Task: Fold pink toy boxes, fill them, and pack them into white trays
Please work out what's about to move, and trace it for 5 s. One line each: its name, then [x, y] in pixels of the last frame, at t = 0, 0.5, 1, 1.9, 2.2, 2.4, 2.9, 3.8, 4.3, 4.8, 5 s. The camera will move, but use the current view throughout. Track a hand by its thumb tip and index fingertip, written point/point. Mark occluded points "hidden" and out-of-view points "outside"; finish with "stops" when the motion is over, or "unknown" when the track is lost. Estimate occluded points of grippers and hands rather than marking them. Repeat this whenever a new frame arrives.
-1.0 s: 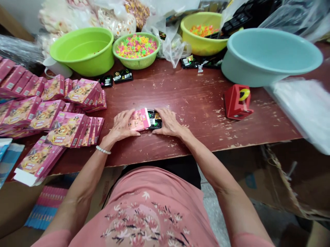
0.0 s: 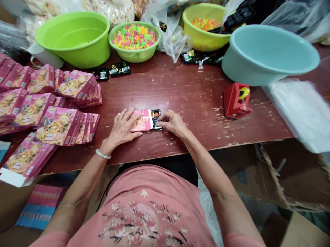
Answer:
pink toy box: [141, 121] [139, 128] [144, 161] [148, 165] [149, 165] [149, 165] [148, 165] [142, 133] stops
left hand: [140, 133]/[140, 115] [137, 133]/[138, 121] [138, 162]/[130, 148] [142, 157]/[140, 155] [141, 152]/[142, 150] [143, 155]/[145, 151] [144, 149]/[143, 152] [136, 133]/[134, 130] [137, 134]/[138, 129] [136, 131]/[138, 127] [136, 131]/[139, 127]
right hand: [156, 124]/[158, 121] [154, 126]/[155, 116] [153, 156]/[154, 145] [155, 156]/[159, 155] [156, 152]/[158, 151] [156, 150]/[158, 150] [156, 150]/[159, 151] [253, 107]/[251, 103] [245, 104]/[248, 107] unknown

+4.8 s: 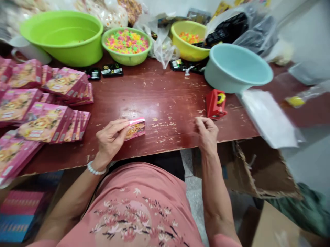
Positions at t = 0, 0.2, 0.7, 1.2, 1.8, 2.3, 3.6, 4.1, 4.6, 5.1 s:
pink toy box: [135, 128] [133, 129] [131, 127] [129, 124] [107, 107] stops
pink toy box: [8, 156] [8, 156] [8, 156] [8, 156] [8, 156] [9, 147] [104, 156] [125, 145] [131, 153] [135, 157]
left hand: [128, 127]/[130, 124] [128, 127]/[130, 123] [126, 131]/[133, 124] [121, 122]/[119, 124] [37, 149]/[37, 150] [34, 154]/outside [98, 170]/[126, 152] [126, 144]/[124, 140] [123, 147]/[125, 144] [130, 146]/[132, 145]

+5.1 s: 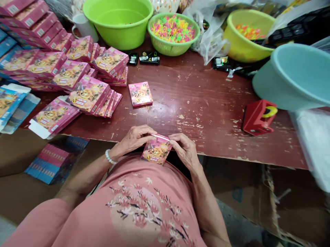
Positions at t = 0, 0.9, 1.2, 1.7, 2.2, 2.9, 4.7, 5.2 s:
pink toy box: [157, 149] [157, 151] [156, 152] [158, 150] [157, 151] [160, 152] [157, 123] [159, 120]
left hand: [155, 137]/[157, 137] [157, 138]/[156, 141] [158, 141]/[159, 142] [156, 139]/[156, 140] [156, 138]/[156, 140] [153, 148]/[163, 143] [157, 137]/[159, 122] [157, 136]/[160, 120]
right hand: [169, 141]/[169, 142] [169, 141]/[167, 143] [189, 136]/[188, 136] [267, 122]/[270, 129] unknown

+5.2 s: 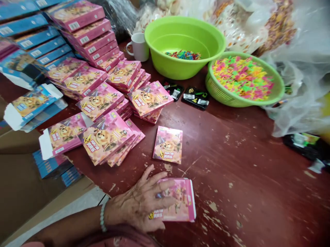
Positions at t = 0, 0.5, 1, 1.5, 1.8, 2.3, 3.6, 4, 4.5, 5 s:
pink toy box: [173, 200] [175, 198] [174, 196] [175, 196] [173, 194] [170, 199] [168, 212] [178, 196] [176, 200] [176, 219]
black tray with yellow and green toys: [195, 98] [195, 98] [193, 100] [230, 135] stops
black tray of small toys: [173, 91] [173, 91] [173, 91] [173, 91] [169, 90] [198, 114] [226, 197] [208, 217] [204, 229] hidden
left hand: [162, 226]/[175, 202] [164, 215]/[172, 200] [166, 208]/[169, 199] [166, 204]/[170, 198] [166, 204]/[168, 197] [159, 214]/[174, 191] outside/[178, 192] [164, 212]/[181, 180] [160, 210]/[182, 186] [162, 224]/[181, 204]

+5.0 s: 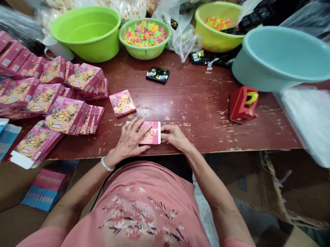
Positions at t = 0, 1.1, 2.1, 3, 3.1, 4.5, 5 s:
pink toy box: [148, 133] [147, 158] [148, 163] [150, 163] [150, 164] [156, 132] [157, 131]
left hand: [147, 146]/[150, 126] [140, 160]/[128, 143] [141, 158]/[141, 154] [146, 146]/[144, 150] [146, 150]/[146, 154] [147, 133]/[161, 128] [149, 134]/[159, 128]
right hand: [154, 135]/[156, 135] [156, 153]/[163, 146] [159, 156]/[157, 154] [160, 151]/[160, 150] [159, 154]/[159, 152] [251, 108]/[255, 111] [212, 125]/[212, 127]

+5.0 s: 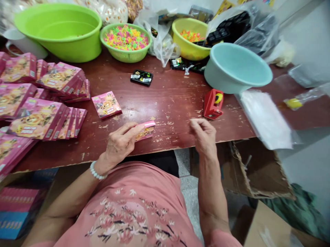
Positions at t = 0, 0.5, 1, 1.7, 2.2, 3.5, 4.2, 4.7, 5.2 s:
pink toy box: [143, 130] [147, 129] [145, 127] [137, 129] [142, 125] [105, 96] stops
pink toy box: [10, 148] [10, 148] [10, 148] [10, 148] [10, 148] [1, 147] outside outside [84, 139]
left hand: [135, 132]/[144, 126] [136, 135]/[144, 126] [134, 129]/[137, 127] [116, 121]/[118, 126] [133, 141]/[128, 128] [7, 144]/outside [9, 150]/outside outside [94, 155]/[64, 122]
right hand: [190, 121]/[190, 123] [143, 129]/[144, 122] [144, 130]/[148, 124] [133, 134]/[134, 133] [138, 124]/[145, 117] [118, 97]/[124, 93] [116, 104]/[123, 100] [111, 106]/[118, 101] [92, 143]/[90, 142]

